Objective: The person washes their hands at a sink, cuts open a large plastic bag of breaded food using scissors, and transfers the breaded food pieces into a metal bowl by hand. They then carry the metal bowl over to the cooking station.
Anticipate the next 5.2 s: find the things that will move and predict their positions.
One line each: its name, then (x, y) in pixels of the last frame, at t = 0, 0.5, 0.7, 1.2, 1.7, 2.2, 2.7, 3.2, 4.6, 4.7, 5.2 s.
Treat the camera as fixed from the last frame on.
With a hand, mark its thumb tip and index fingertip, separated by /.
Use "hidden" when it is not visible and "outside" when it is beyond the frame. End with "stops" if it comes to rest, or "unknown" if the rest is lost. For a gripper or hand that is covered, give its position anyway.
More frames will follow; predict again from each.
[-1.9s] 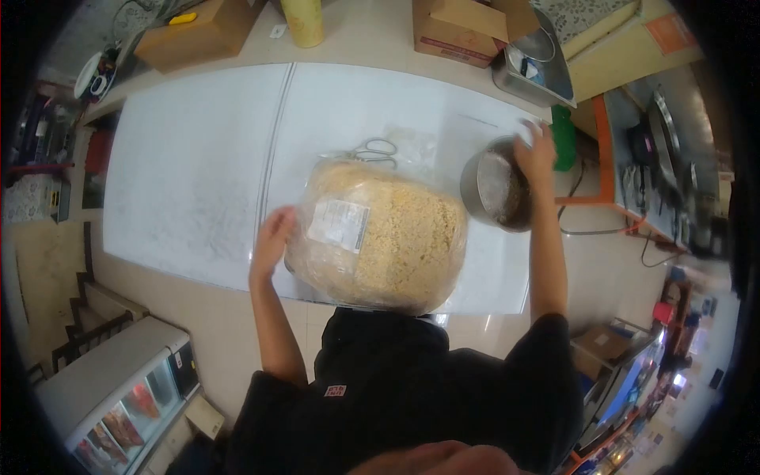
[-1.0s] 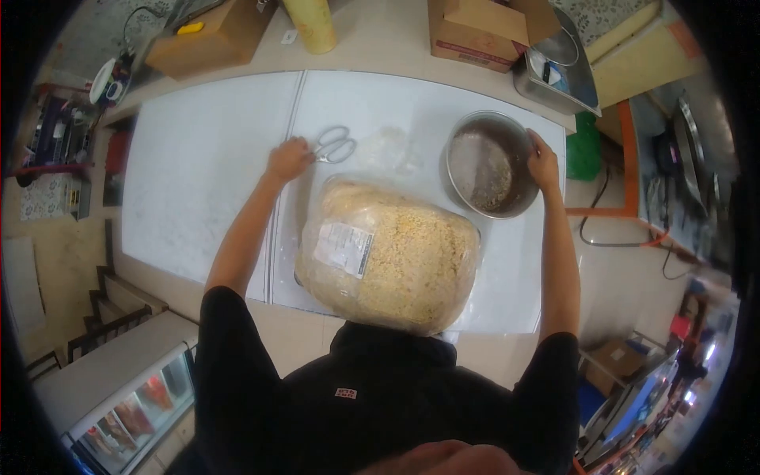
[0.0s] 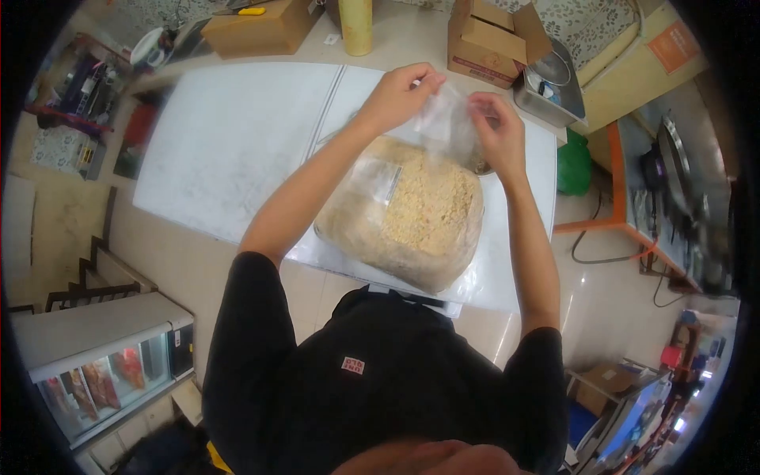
clear plastic glove: (448, 126) (466, 335) (519, 336) (548, 331) (515, 359) (474, 280) (468, 263) hidden hidden hidden hidden
breaded food piece: hidden hidden hidden hidden hidden hidden hidden hidden (430, 171) (428, 173) (444, 181)
left hand: (442, 80)/(433, 89) (433, 130)/(437, 132) (436, 157)/(436, 157) (476, 190)/(471, 184) (464, 236)/(459, 212) (446, 239)/(438, 228) (459, 237)/(462, 236) (384, 243)/(391, 236) (314, 233)/(314, 229) stops
right hand: (474, 112)/(471, 99) (451, 145)/(456, 134) (460, 175)/(460, 168) (462, 235)/(450, 229) (462, 200)/(464, 172) (466, 188)/(471, 160) (465, 185)/(482, 150) (414, 174)/(445, 164) (420, 200)/(422, 161) (418, 201)/(419, 165) (440, 203)/(445, 175)

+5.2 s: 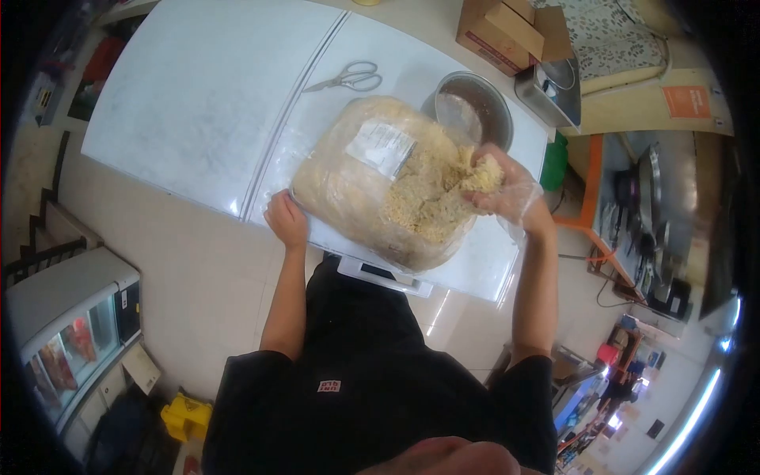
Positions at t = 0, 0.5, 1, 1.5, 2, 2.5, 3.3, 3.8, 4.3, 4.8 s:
breaded food piece: (477, 176) (541, 114) (453, 116) (464, 112) (458, 108) stops
breaded food piece: hidden hidden hidden hidden hidden hidden (418, 144) (426, 149) (423, 143) (430, 164)
right hand: (469, 198)/(476, 168) (547, 125)/(556, 95) (469, 120)/(464, 101) (483, 136)/(480, 109) (418, 151)/(439, 114) (417, 148)/(435, 121) (399, 160)/(408, 132) (412, 167)/(430, 133) (406, 166)/(419, 131) (420, 186)/(438, 156)

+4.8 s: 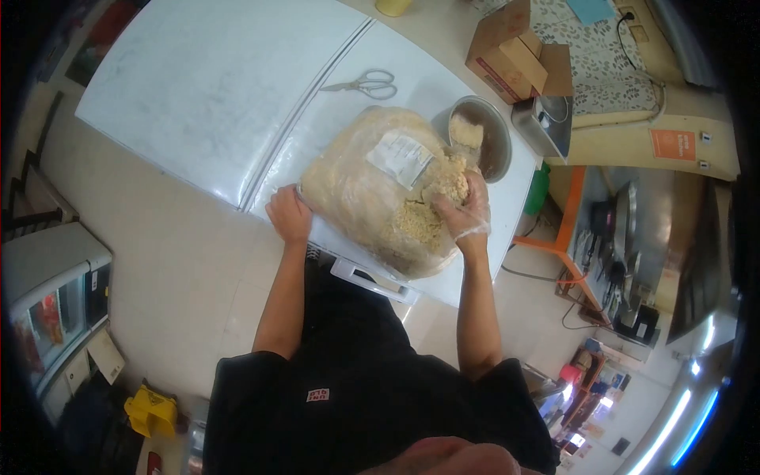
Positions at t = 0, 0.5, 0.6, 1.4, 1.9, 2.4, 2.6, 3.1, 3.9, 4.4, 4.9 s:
breaded food piece: (448, 179) (437, 169) (441, 173) (525, 166) (479, 144) (513, 126) (507, 145) (473, 155) (475, 139) (463, 157) (488, 137)
left hand: (297, 195)/(295, 187) (299, 196)/(297, 187) (299, 194)/(296, 187) (299, 195)/(296, 188) (302, 193)/(296, 188) (313, 190)/(300, 186) stops
right hand: (436, 198)/(455, 174) (425, 190)/(440, 157) (426, 189)/(444, 159) (526, 166)/(535, 158) (494, 147)/(492, 143) (528, 130)/(523, 125) (520, 140)/(514, 135) (465, 128)/(468, 120) (487, 140)/(485, 131) (471, 166)/(470, 153) (494, 143)/(489, 138)

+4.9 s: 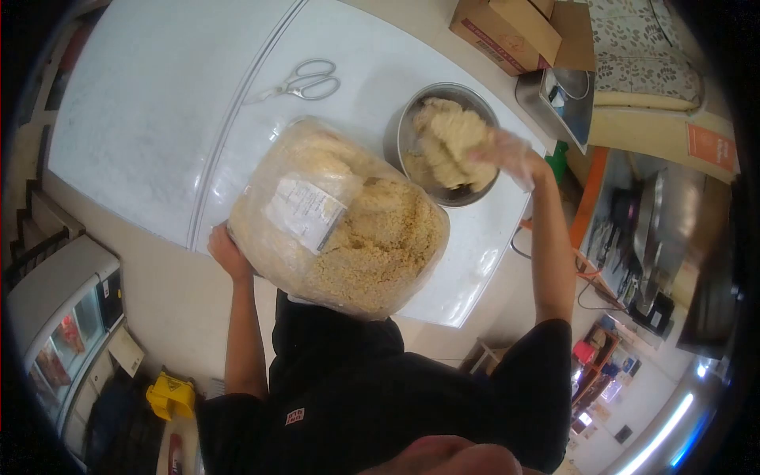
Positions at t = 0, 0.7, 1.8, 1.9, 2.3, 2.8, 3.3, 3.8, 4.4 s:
breaded food piece: (434, 124) (434, 124) (445, 117) (451, 108) (454, 126) (447, 108) (441, 124) stops
breaded food piece: (457, 145) (428, 153) (433, 170) (433, 170) (420, 141) (439, 135) (425, 156) (427, 157) (423, 188)
right hand: (463, 157)/(462, 142) (445, 139)/(448, 141) (443, 128)/(453, 109) (452, 127)/(458, 107) (417, 173)/(420, 142) (452, 129)/(457, 103) (449, 171)/(450, 155) (449, 179)/(449, 161) (402, 260)/(398, 229)

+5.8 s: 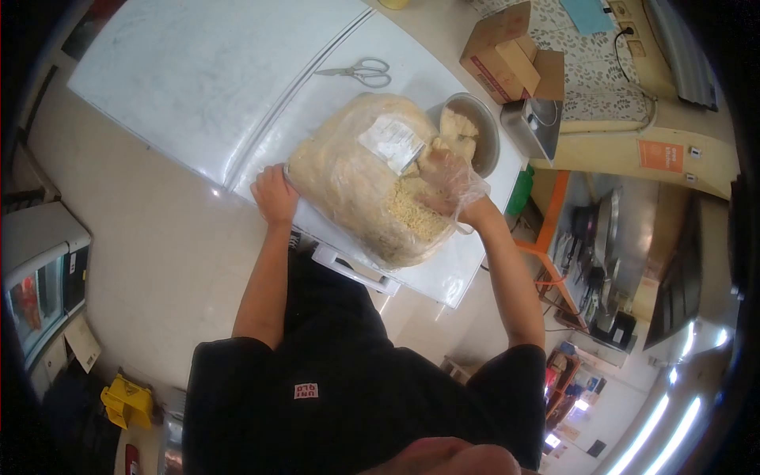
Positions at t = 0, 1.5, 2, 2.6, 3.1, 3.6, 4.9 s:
breaded food piece: hidden (441, 194) (464, 194) (461, 129) stops
right hand: (417, 202)/(423, 172) (448, 204)/(450, 178) (479, 203)/(484, 182) (510, 134)/(516, 120) (419, 201)/(422, 161) (428, 204)/(429, 165) (434, 191)/(431, 154)

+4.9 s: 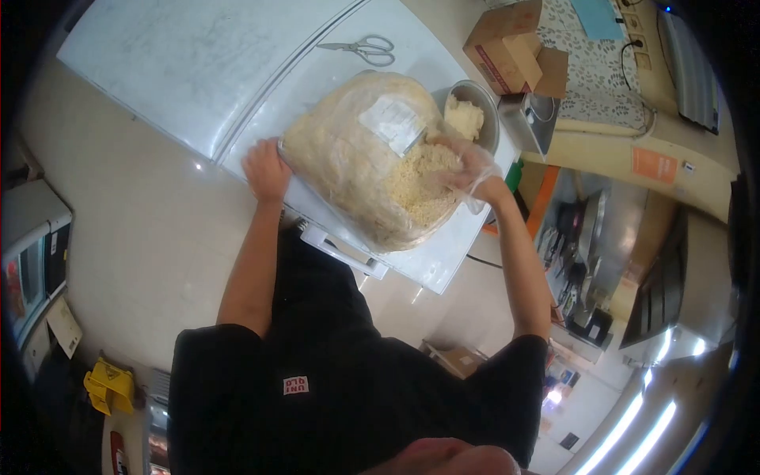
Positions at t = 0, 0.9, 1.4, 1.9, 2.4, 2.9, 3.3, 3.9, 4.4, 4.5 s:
breaded food piece: (438, 160) (510, 143) (464, 111) stops
right hand: (436, 177)/(436, 139) (515, 143)/(523, 121) (444, 172)/(445, 161) (444, 162)/(443, 144) (448, 159)/(436, 124) (448, 164)/(443, 138) (439, 143)/(441, 134) (453, 165)/(459, 140) (443, 190)/(445, 166) (445, 183)/(444, 167)

